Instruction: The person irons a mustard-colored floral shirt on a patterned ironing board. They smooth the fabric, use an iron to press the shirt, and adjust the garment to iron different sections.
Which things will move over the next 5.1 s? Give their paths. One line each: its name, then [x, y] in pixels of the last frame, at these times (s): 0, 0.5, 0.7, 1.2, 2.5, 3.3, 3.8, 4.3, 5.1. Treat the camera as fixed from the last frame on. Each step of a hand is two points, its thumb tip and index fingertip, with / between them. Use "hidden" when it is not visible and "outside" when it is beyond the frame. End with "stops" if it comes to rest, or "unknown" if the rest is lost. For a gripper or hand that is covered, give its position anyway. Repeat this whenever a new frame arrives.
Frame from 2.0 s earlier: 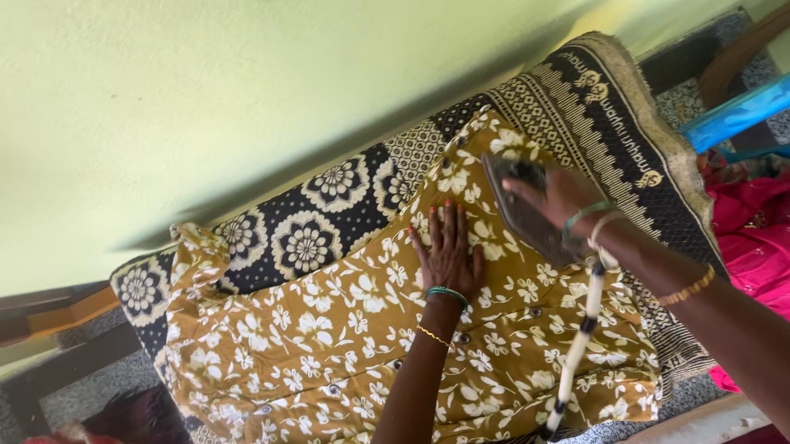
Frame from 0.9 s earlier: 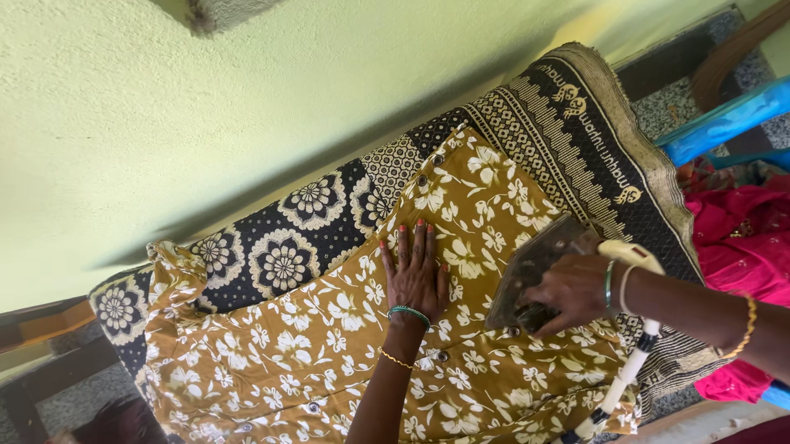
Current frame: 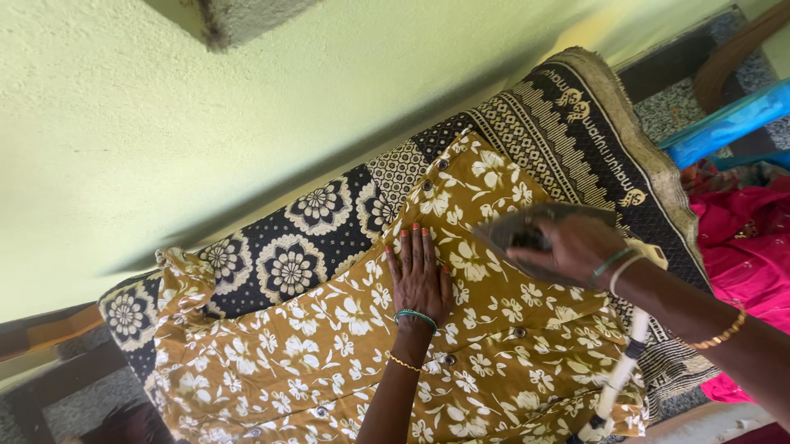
metal clothes iron with black handle: [551, 242] [546, 226] [538, 234] [511, 174] [619, 240] [671, 200] [676, 227] [681, 210] [705, 198]
left hand: [444, 267]/[422, 229] [463, 260]/[421, 220] [464, 258]/[420, 217] [463, 254]/[423, 210] [515, 251]/[483, 206] [544, 254]/[516, 207] [543, 252]/[515, 207] [541, 252]/[514, 206] [455, 274]/[442, 249]
right hand: [516, 259]/[536, 235] [508, 239]/[528, 210] [505, 247]/[528, 219] [485, 156]/[526, 168] [607, 225]/[621, 219] [783, 222]/[707, 229] [770, 259]/[729, 254] [772, 239]/[705, 246] [731, 305]/[725, 293]

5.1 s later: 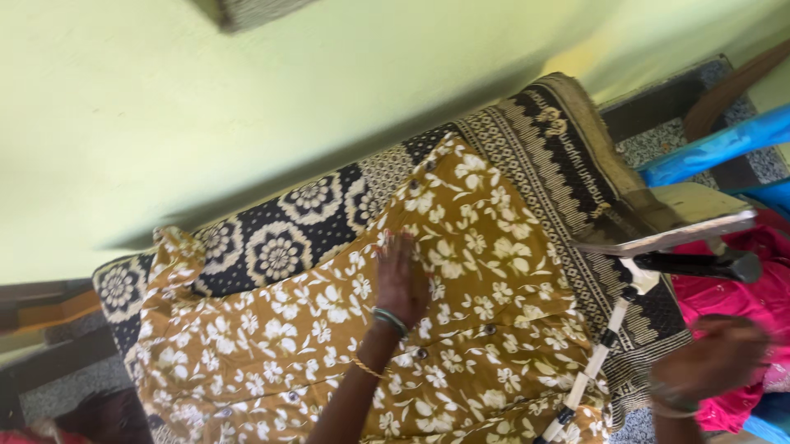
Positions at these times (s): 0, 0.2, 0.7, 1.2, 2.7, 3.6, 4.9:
mustard floral shirt: [360, 335] [360, 335] [370, 348] [387, 365] [382, 394] [409, 384] [423, 379]
left hand: [428, 276]/[419, 252] [351, 270]/[330, 238] [178, 332]/[135, 325] [204, 324]/[195, 330] [282, 261]/[288, 243] [368, 222]/[365, 209] [389, 202]/[398, 195]
right hand: [681, 321]/[677, 310] [495, 296]/[496, 287] [392, 251]/[386, 237] [460, 279]/[468, 267] [350, 275]/[360, 266] [404, 243]/[403, 241] [431, 227]/[433, 214]

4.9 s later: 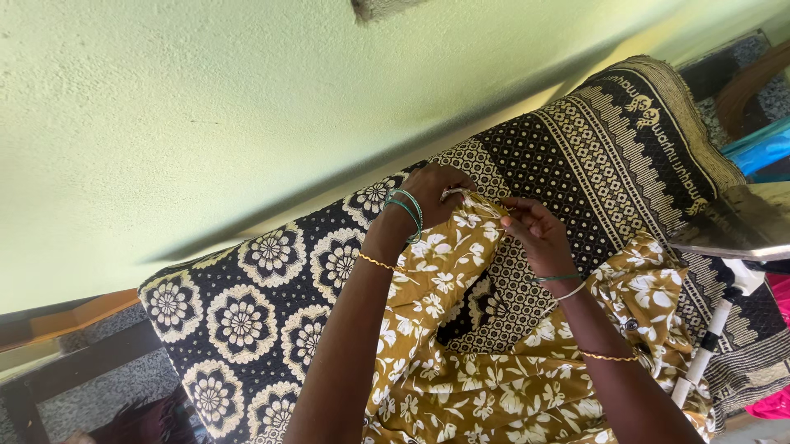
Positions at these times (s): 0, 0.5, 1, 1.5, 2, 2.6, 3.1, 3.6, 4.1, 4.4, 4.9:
mustard floral shirt: [500, 376] [500, 375] [496, 373] [495, 373] [501, 377] [498, 376] [495, 377] [490, 381] [479, 377] [471, 374] [477, 378]
left hand: [460, 197]/[469, 189] [461, 207]/[464, 195] [463, 233]/[456, 207] [474, 230]/[458, 209] [478, 206]/[475, 189] [473, 191]/[472, 177] [375, 282]/[369, 285] [343, 279]/[329, 273] [440, 330]/[351, 277] [438, 334]/[349, 276] [440, 326]/[353, 271]
right hand: [505, 222]/[503, 207] [484, 240]/[491, 224] [473, 235]/[478, 217] [484, 232]/[481, 220] [487, 229]/[495, 213] [498, 228]/[513, 230] [489, 230]/[487, 216] [466, 228]/[473, 205] [449, 175]/[464, 170] [444, 171]/[462, 157] [458, 249]/[456, 213]

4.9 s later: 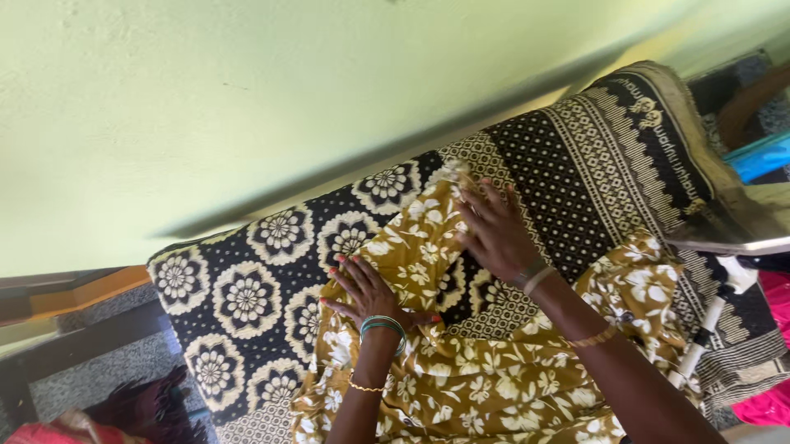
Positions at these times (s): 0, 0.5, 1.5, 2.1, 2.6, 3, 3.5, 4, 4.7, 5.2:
metal clothes iron with black handle: [738, 227] [738, 227] [547, 232] [455, 216] [449, 234] [437, 229] [412, 241] [407, 243] [397, 252] [421, 263]
left hand: [441, 315]/[356, 257] [610, 282]/[592, 234] [433, 299]/[366, 249] [441, 323]/[356, 255] [357, 257]/[350, 259] [337, 251]/[334, 257] [333, 252]/[328, 254] [433, 333]/[427, 328] [420, 348]/[419, 343] [357, 289]/[325, 262]
right hand: [463, 239]/[462, 203] [759, 293]/outside [544, 200]/[545, 217] [430, 188]/[459, 197] [407, 217]/[425, 202] [394, 219]/[416, 207] [371, 249]/[400, 237] [361, 242]/[393, 235] [353, 239]/[383, 228] [379, 253]/[408, 245]

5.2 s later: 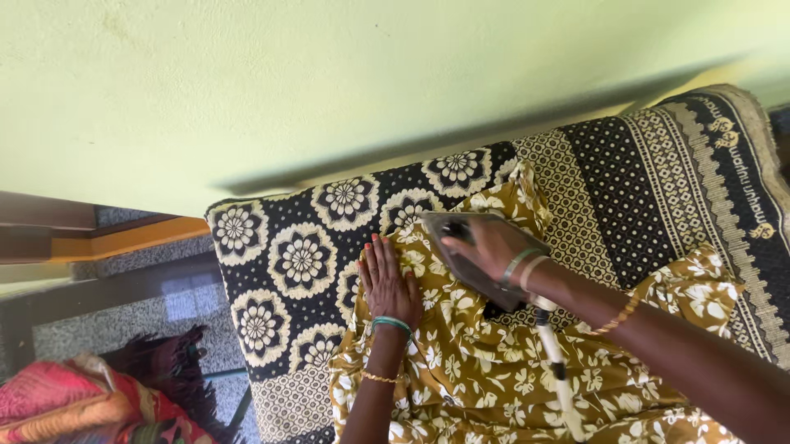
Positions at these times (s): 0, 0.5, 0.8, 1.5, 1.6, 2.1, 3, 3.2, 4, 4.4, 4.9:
mustard floral shirt: [504, 366] [504, 366] [504, 366] [504, 366] [504, 366] [504, 366] [504, 366] [504, 366] [501, 358] [512, 350] [528, 349]
metal clothes iron with black handle: [484, 254] [484, 224] [525, 273] [494, 248] [484, 244] [582, 284] [746, 185] [758, 208] [775, 196] stops
left hand: [410, 270]/[383, 237] [429, 263]/[401, 224] [447, 267]/[413, 228] [454, 327]/[391, 239] [453, 328]/[391, 240] [458, 321]/[393, 238] [555, 254]/[513, 205] [552, 252]/[510, 205] [419, 255]/[387, 234] [370, 263]/[362, 257] [490, 291]/[490, 286]
right hand: [446, 236]/[470, 236] [458, 197]/[488, 195] [492, 245]/[512, 240] [453, 251]/[473, 235] [442, 243]/[465, 226] [536, 280]/[540, 262] outside/[753, 216] outside/[759, 242] [742, 285]/[726, 284] [495, 187]/[509, 172] [555, 100]/[549, 94]

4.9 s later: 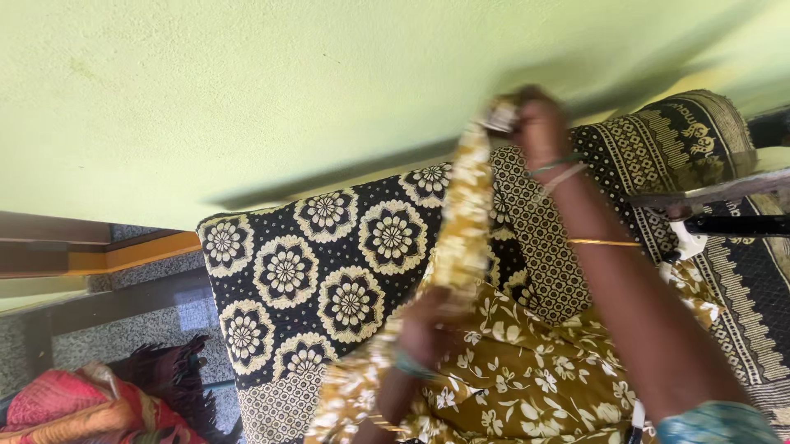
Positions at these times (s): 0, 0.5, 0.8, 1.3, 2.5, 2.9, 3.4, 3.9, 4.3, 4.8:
mustard floral shirt: [500, 364] [533, 369] [538, 375] [533, 368] [538, 375] [548, 367] [546, 362] [561, 359] [546, 365] [546, 365]
metal clothes iron with black handle: [722, 197] [722, 197] [722, 197] [722, 197] [722, 197] [722, 197] [722, 197] [722, 197] [711, 173] [613, 262]
left hand: [459, 306]/[458, 302] [540, 337]/[544, 315] [566, 324]/[564, 310] [512, 298]/[500, 282] [525, 260]/[536, 226] [522, 195]/[516, 184] [514, 193]/[519, 189] [514, 204]/[523, 196] [547, 341]/[534, 313] [546, 367]/[547, 343]
right hand: [512, 112]/[506, 107] [577, 276]/[585, 264] [551, 368]/[552, 366] [557, 251]/[557, 235] [561, 351]/[558, 346] [516, 311]/[508, 281] [557, 354]/[539, 343] [702, 269]/[721, 257] [697, 205]/[700, 200] [612, 244]/[606, 261]

